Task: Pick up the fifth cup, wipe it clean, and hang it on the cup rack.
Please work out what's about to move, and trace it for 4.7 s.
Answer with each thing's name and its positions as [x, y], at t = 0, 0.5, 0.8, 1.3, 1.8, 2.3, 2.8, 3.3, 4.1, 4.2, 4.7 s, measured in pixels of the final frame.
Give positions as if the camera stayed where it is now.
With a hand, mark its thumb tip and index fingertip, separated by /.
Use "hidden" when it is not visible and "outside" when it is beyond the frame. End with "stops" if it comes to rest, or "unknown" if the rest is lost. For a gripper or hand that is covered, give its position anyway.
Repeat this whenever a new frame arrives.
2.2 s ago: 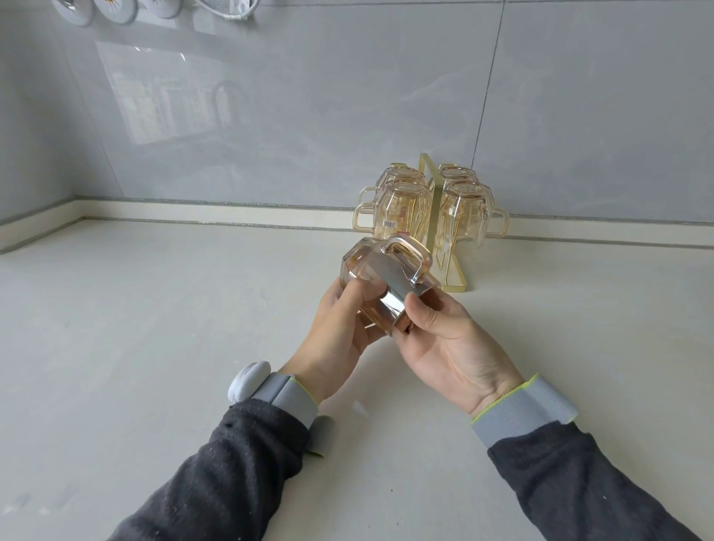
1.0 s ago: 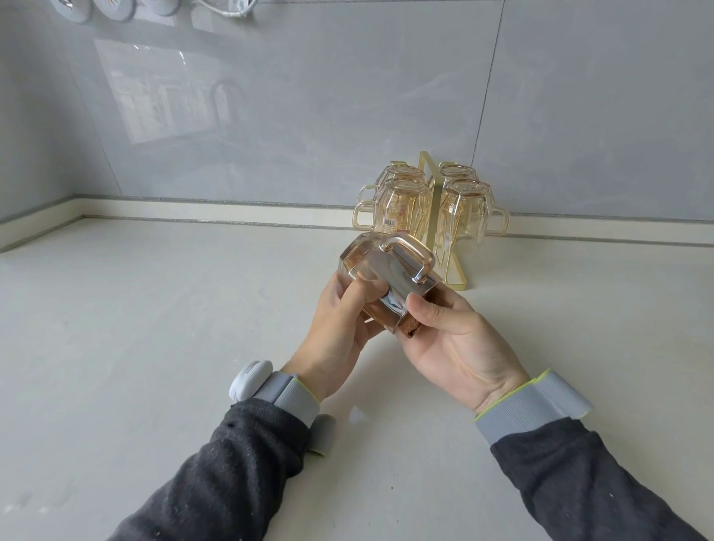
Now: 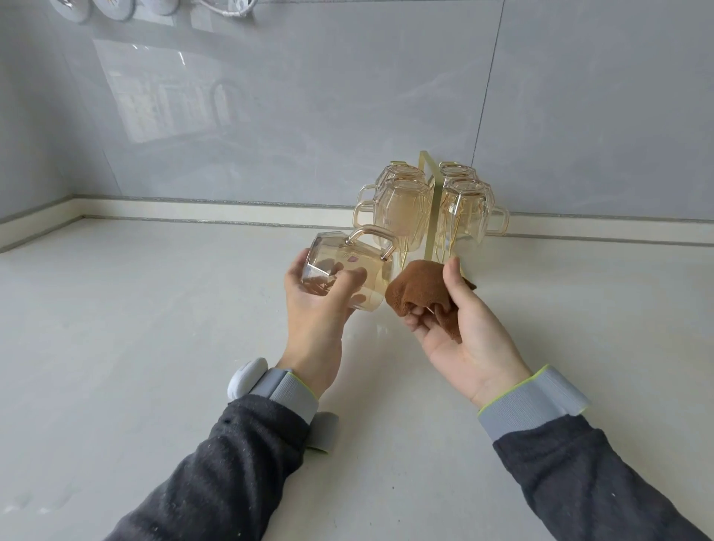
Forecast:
amber glass cup with handle: [348, 270] [352, 273] [354, 271] [349, 268] [343, 267] [352, 272] [345, 270] [356, 271] [343, 270] [349, 271] [367, 276]
brown cloth: [426, 293] [428, 280] [406, 287] [403, 289] [391, 288] [396, 283] [395, 289] [407, 288] [457, 277] [455, 272] [417, 287]
left hand: [363, 271]/[317, 254] [374, 277]/[323, 250] [385, 283]/[334, 245] [380, 278]/[329, 242] [375, 282]/[323, 242] [381, 299]/[337, 250] [370, 285]/[327, 246] [388, 293]/[338, 245] [372, 278]/[318, 238] [379, 285]/[331, 239] [391, 298]/[351, 236]
right hand: [443, 257]/[415, 269] [406, 283]/[420, 264] [394, 291]/[402, 264] [402, 314]/[405, 260] [386, 316]/[380, 257] [400, 299]/[381, 295] [394, 319]/[381, 263] [402, 303]/[387, 288] [456, 284]/[476, 263] [457, 284]/[480, 261] [414, 286]/[414, 254]

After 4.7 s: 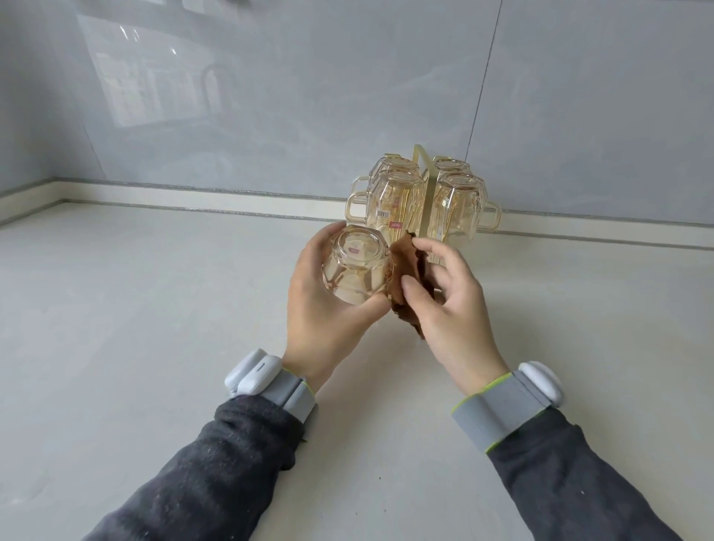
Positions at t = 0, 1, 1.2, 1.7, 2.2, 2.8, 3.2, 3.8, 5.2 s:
amber glass cup with handle: [358, 267] [354, 271] [352, 272] [353, 269] [366, 277] [348, 267] [351, 263] [350, 275] [374, 291]
brown cloth: [408, 279] [414, 279] [412, 276] [407, 279] [418, 275] [412, 273] [436, 285] [435, 275] [424, 273]
left hand: [382, 289]/[343, 226] [377, 267]/[346, 234] [365, 264]/[353, 254] [363, 254]/[351, 261] [394, 280]/[354, 240] [350, 251]/[344, 260] [345, 241]/[344, 265] [333, 247]/[354, 253] [358, 265]/[386, 274]
right hand: [406, 279]/[407, 246] [425, 258]/[426, 237] [421, 263]/[421, 241] [413, 270]/[421, 242] [408, 271]/[414, 241] [425, 261]/[415, 244] [471, 262]/[434, 255] [442, 270]/[430, 249] [416, 278]/[420, 244]

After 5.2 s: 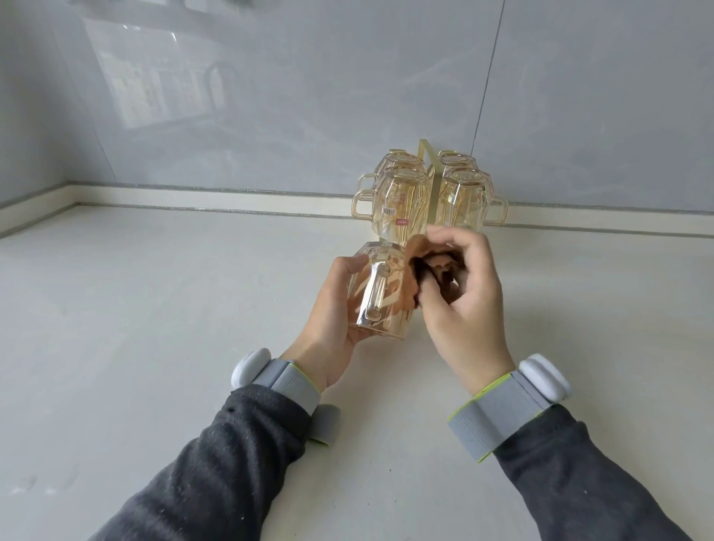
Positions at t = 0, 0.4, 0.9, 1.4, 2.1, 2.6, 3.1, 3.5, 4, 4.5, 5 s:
amber glass cup with handle: [382, 289] [376, 286] [371, 285] [350, 272] [380, 289] [348, 271] [382, 283] [398, 285] [383, 277] [386, 281] [361, 265]
brown cloth: [431, 271] [416, 279] [398, 274] [375, 287] [407, 267] [373, 286] [417, 281] [436, 281] [446, 276] [434, 276] [367, 282]
left hand: [365, 263]/[393, 272] [359, 258]/[391, 269] [355, 257]/[386, 271] [328, 248]/[366, 257] [362, 258]/[397, 274] [326, 250]/[361, 270] [360, 257]/[395, 265] [396, 245]/[392, 263] [366, 242]/[392, 266] [373, 257]/[393, 269] [344, 252]/[375, 266]
right hand: [422, 276]/[426, 242] [396, 268]/[397, 240] [390, 278]/[387, 238] [380, 295]/[362, 273] [400, 262]/[397, 231] [370, 291]/[366, 257] [413, 259]/[410, 230] [437, 251]/[420, 262] [463, 248]/[442, 252] [433, 249]/[422, 244] [372, 301]/[357, 262]

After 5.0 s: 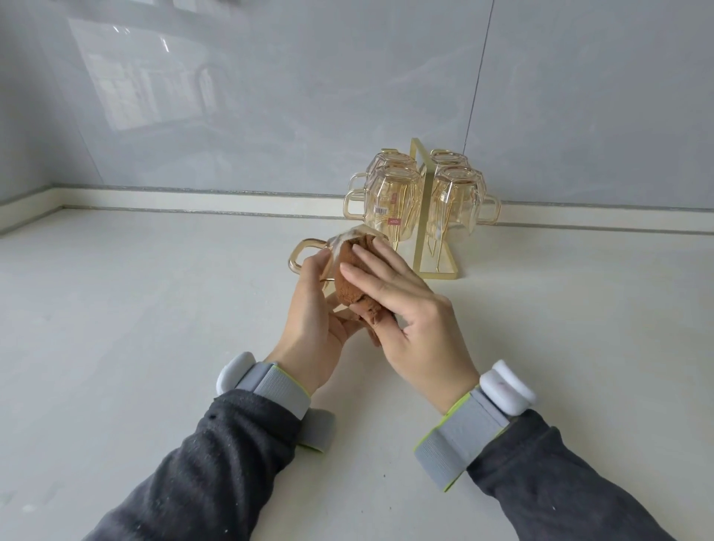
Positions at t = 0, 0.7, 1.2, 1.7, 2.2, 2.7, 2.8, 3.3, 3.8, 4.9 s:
amber glass cup with handle: [353, 265] [378, 280] [348, 261] [369, 269] [374, 275] [376, 275] [378, 275] [375, 280] [355, 264] [352, 266]
brown cloth: [359, 282] [422, 277] [368, 279] [418, 276] [418, 278] [439, 272] [440, 270] [396, 260] [380, 276] [372, 276]
left hand: [335, 252]/[367, 266] [359, 257]/[377, 265] [330, 252]/[355, 264] [341, 245]/[380, 254] [329, 239]/[371, 263] [365, 252]/[379, 260] [365, 251]/[384, 258] [369, 255]/[388, 265] [343, 246]/[369, 254] [343, 245]/[363, 261]
right hand: [365, 301]/[348, 263] [422, 245]/[414, 226] [363, 289]/[356, 254] [420, 252]/[421, 223] [420, 256]/[423, 228] [456, 247]/[444, 244] [457, 244]/[445, 237] [393, 272]/[395, 230] [380, 283]/[377, 245] [369, 286]/[367, 246]

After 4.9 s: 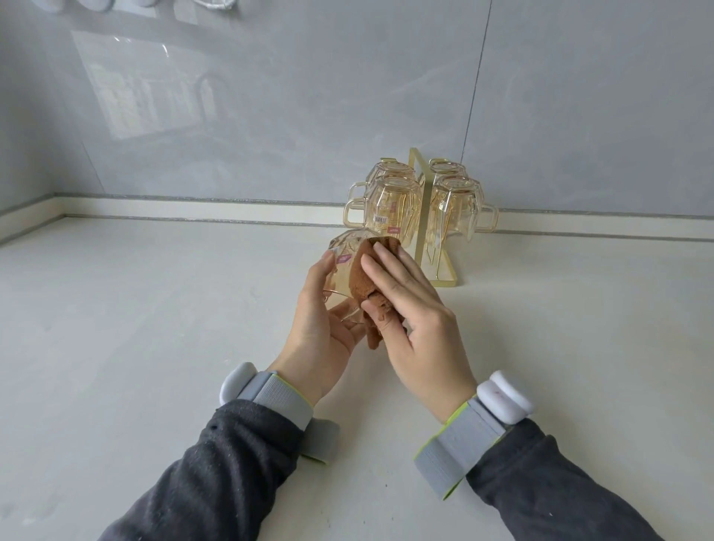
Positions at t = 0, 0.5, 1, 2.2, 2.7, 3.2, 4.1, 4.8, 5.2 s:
amber glass cup with handle: [353, 274] [378, 275] [383, 277] [391, 290] [363, 272] [387, 284] [362, 272] [388, 280] [385, 287]
brown cloth: [373, 284] [424, 280] [426, 283] [430, 277] [366, 280] [433, 281] [383, 279] [435, 275] [434, 278]
left hand: [344, 254]/[364, 270] [364, 255]/[383, 260] [367, 255]/[348, 259] [383, 265]/[401, 280] [351, 252]/[388, 262] [379, 265]/[394, 276] [353, 254]/[384, 270] [403, 276]/[392, 273] [409, 310]/[389, 278]
right hand: [370, 294]/[368, 255] [437, 253]/[419, 249] [434, 261]/[430, 240] [428, 257]/[422, 235] [375, 300]/[359, 263] [435, 254]/[428, 242] [381, 286]/[377, 251] [440, 253]/[435, 229] [438, 253]/[435, 231]

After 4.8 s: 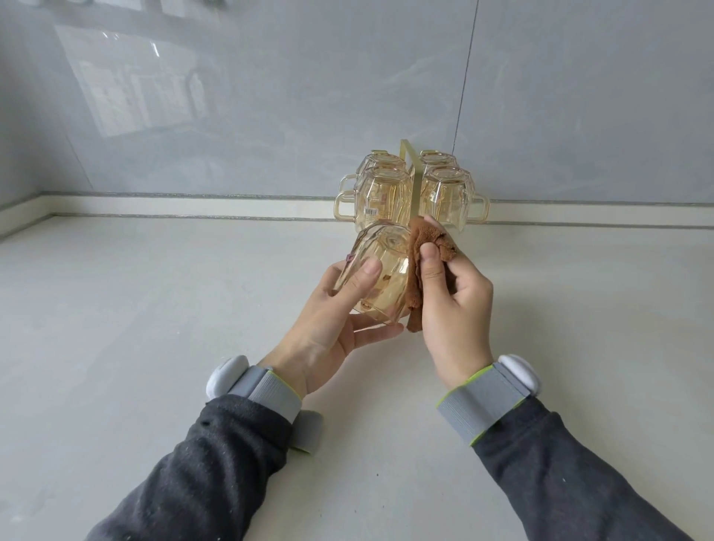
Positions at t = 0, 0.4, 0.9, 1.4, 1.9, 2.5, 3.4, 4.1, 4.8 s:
amber glass cup with handle: [377, 271] [375, 279] [371, 270] [385, 284] [347, 258] [379, 270] [360, 260] [370, 261] [376, 276]
brown cloth: [424, 265] [422, 268] [433, 263] [427, 264] [353, 270] [419, 267] [393, 261] [424, 279] [410, 272]
left hand: [390, 266]/[383, 265] [398, 300]/[379, 270] [362, 255]/[376, 270] [374, 260]/[394, 285] [333, 244]/[373, 267] [364, 255]/[390, 273] [346, 248]/[378, 267] [342, 249]/[378, 271] [372, 248]/[390, 262]
right hand: [428, 243]/[423, 219] [425, 243]/[422, 221] [444, 242]/[426, 265] [427, 241]/[407, 252] [363, 293]/[347, 253] [420, 243]/[408, 236] [394, 263]/[392, 226] [431, 247]/[413, 265] [418, 247]/[415, 225]

